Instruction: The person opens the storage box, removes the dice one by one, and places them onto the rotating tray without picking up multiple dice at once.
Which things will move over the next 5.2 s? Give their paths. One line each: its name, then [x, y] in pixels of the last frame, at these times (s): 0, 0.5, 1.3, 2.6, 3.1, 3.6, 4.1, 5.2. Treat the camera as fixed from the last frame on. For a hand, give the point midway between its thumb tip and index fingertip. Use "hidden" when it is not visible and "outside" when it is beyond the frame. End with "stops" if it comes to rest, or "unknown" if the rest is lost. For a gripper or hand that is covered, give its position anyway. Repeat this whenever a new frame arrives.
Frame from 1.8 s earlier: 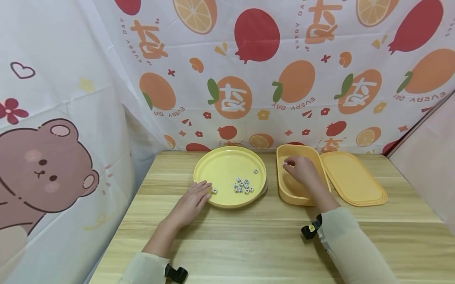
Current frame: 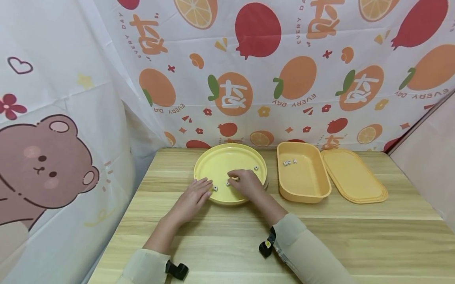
small white die: [295, 161] [295, 161] hidden hidden hidden [280, 157] [248, 163] [231, 181]
right hand: [215, 177] [246, 157] [274, 165] [271, 173] [270, 172] [267, 156] [236, 163] [218, 175]

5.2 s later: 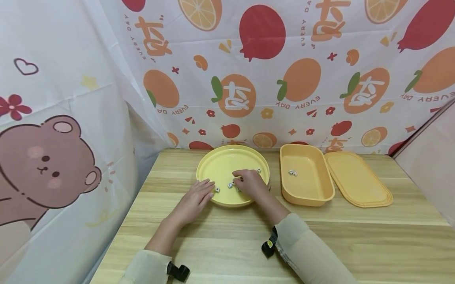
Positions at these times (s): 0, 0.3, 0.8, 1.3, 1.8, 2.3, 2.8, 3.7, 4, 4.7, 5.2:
small white die: [290, 173] [290, 173] [290, 173] [290, 173] [292, 172] [287, 176] [281, 172] [270, 165] [252, 169] [244, 172] [244, 172]
right hand: [221, 177] [223, 175] [250, 163] [281, 161] [278, 176] [274, 180] [273, 179] [257, 164] [239, 169] [234, 172] [249, 162]

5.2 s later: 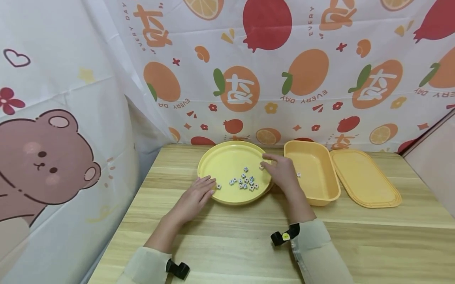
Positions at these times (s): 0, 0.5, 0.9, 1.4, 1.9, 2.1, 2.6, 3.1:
small white die: [299, 174] [299, 174] [295, 174] [295, 178] [291, 163] [284, 159] [254, 166] [250, 170]
right hand: [251, 159] [286, 167] [283, 177] [283, 180] [279, 162] [270, 158] [241, 165] [236, 170]

